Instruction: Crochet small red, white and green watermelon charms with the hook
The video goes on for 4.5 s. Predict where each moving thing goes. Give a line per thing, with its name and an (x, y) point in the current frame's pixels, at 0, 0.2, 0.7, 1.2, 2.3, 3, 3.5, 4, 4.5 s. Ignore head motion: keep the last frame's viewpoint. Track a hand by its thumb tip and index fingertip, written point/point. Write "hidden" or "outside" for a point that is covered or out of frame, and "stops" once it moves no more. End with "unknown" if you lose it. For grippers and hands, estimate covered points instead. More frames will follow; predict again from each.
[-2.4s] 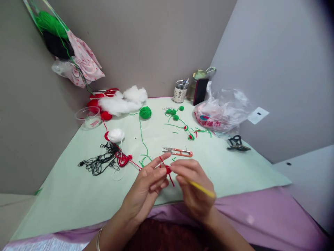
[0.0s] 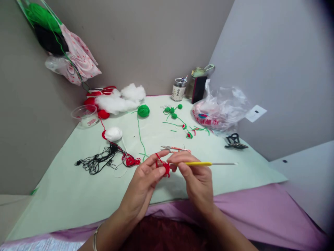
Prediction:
yellow-handled crochet hook: (198, 164) (195, 179) (185, 190) (195, 184) (180, 195) (205, 164) stops
loose red yarn strand: (130, 160) (131, 160) (131, 161) (134, 165) (135, 168) (133, 161) stops
left hand: (168, 164)/(167, 151) (169, 164)/(166, 151) (167, 162)/(164, 148) (169, 164)/(165, 147) (167, 163)/(166, 151) (164, 160)/(162, 154) (165, 160)/(161, 159) (165, 160)/(163, 160) (166, 160)/(164, 163)
right hand: (180, 162)/(171, 164) (171, 169)/(162, 166) (171, 168)/(163, 164) (173, 167)/(165, 163) (170, 172)/(162, 167) (185, 161)/(178, 163) stops

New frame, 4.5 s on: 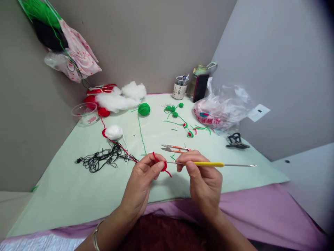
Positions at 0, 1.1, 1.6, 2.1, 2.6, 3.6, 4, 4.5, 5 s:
yellow-handled crochet hook: (209, 165) (205, 165) (203, 164) (205, 165) (209, 166) (205, 174) (199, 173) (202, 158) (205, 184)
small red crochet piece: (164, 166) (168, 168) (170, 169) (169, 167) (164, 168) (166, 169) (169, 171) (168, 171) (168, 168)
left hand: (167, 159)/(164, 163) (171, 165)/(166, 154) (173, 166)/(157, 141) (175, 167)/(170, 165) (166, 160)/(165, 162) (169, 162)/(165, 165) (171, 164)/(156, 143) (168, 162)/(165, 146) (168, 163)/(167, 149)
right hand: (186, 161)/(178, 163) (184, 161)/(176, 163) (184, 161)/(176, 162) (183, 160)/(176, 161) (187, 161)/(180, 162) (182, 167)/(175, 166) (174, 168)/(168, 167) (185, 160)/(176, 162) (180, 171)/(172, 167)

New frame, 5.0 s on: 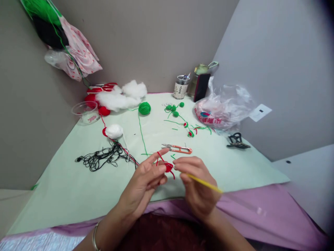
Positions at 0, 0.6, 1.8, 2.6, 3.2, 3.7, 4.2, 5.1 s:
yellow-handled crochet hook: (205, 183) (199, 187) (202, 156) (206, 178) (203, 185) (210, 167) (203, 163) (197, 169)
left hand: (168, 163)/(167, 149) (169, 161)/(169, 150) (171, 165)/(168, 150) (167, 165)/(167, 156) (170, 165)/(167, 153) (166, 162)/(164, 148) (175, 167)/(170, 146) (172, 165)/(168, 149)
right hand: (180, 171)/(172, 167) (177, 170)/(171, 166) (185, 156)/(179, 157) (179, 172)/(171, 170) (177, 173)/(169, 170) (188, 164)/(180, 165) (184, 162)/(176, 164) (176, 164)/(169, 164)

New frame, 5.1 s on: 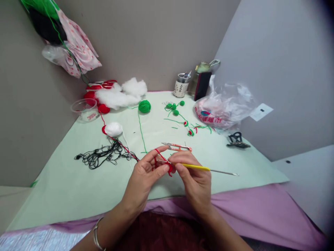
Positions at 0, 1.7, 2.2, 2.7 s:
yellow-handled crochet hook: (197, 167) (164, 138) stops
small red crochet piece: (171, 168) (155, 133) stops
loose red yarn strand: (133, 156) (153, 147) stops
left hand: (172, 164)/(168, 147) (159, 125)/(158, 128) unknown
right hand: (176, 162)/(169, 162) (158, 120)/(155, 119) unknown

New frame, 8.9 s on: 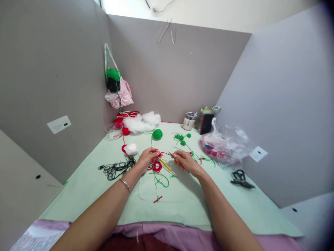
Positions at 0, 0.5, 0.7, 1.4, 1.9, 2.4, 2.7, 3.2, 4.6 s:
yellow-handled crochet hook: (166, 165) (166, 165) (166, 165) (166, 165) (168, 163) (171, 158) (182, 149) (183, 166) (256, 215)
small red crochet piece: hidden hidden (161, 156) (162, 159) (160, 154) (163, 151) (166, 149) (166, 168) (258, 222)
orange thread snips: (174, 156) (170, 157) (170, 159) (171, 155) (180, 151) stops
loose red yarn strand: hidden hidden (158, 167) (158, 167) (157, 167) (158, 165) (159, 165) (167, 178) (134, 189)
right hand: (173, 154)/(172, 159) (167, 157)/(170, 164) (166, 158)/(170, 166) (167, 156)/(169, 165) (172, 163)/(164, 158) (164, 158)/(160, 158) (176, 150)/(168, 153) (169, 168)/(169, 167) (268, 227)/(269, 226)

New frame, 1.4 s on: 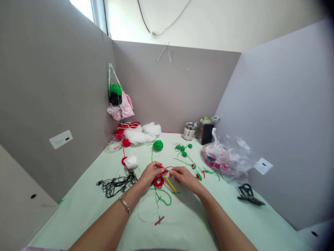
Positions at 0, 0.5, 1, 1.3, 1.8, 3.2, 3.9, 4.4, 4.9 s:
yellow-handled crochet hook: (171, 184) (170, 179) (173, 174) (183, 166) (184, 186) (269, 244) (206, 186) (162, 168) (181, 181)
small red crochet piece: (163, 172) (160, 168) (163, 164) (167, 163) (168, 184) outside (202, 201) (154, 180) (177, 195)
orange thread snips: (172, 173) (181, 169) stops
loose red yarn strand: (159, 182) (158, 181) (159, 180) (160, 181) (169, 196) (133, 209) (135, 207) (137, 206) (138, 206)
white yarn strand: (139, 213) (139, 213) (139, 213) (139, 213) (139, 213) (139, 213) (145, 151) (153, 155) (154, 158)
left hand: (163, 164)/(165, 162) (159, 160)/(161, 159) (166, 163)/(163, 161) (171, 166)/(169, 162) (175, 186)/(169, 179) (112, 173)/(111, 173) (148, 140)/(151, 142) (154, 136)/(156, 133) (129, 125)/(130, 125)
right hand: (168, 170)/(170, 179) (173, 177)/(165, 172) (166, 173)/(161, 173) (177, 164)/(169, 167) (171, 185)/(170, 183) outside (202, 196)/(204, 197) (153, 177)/(150, 172) (174, 191)/(171, 189)

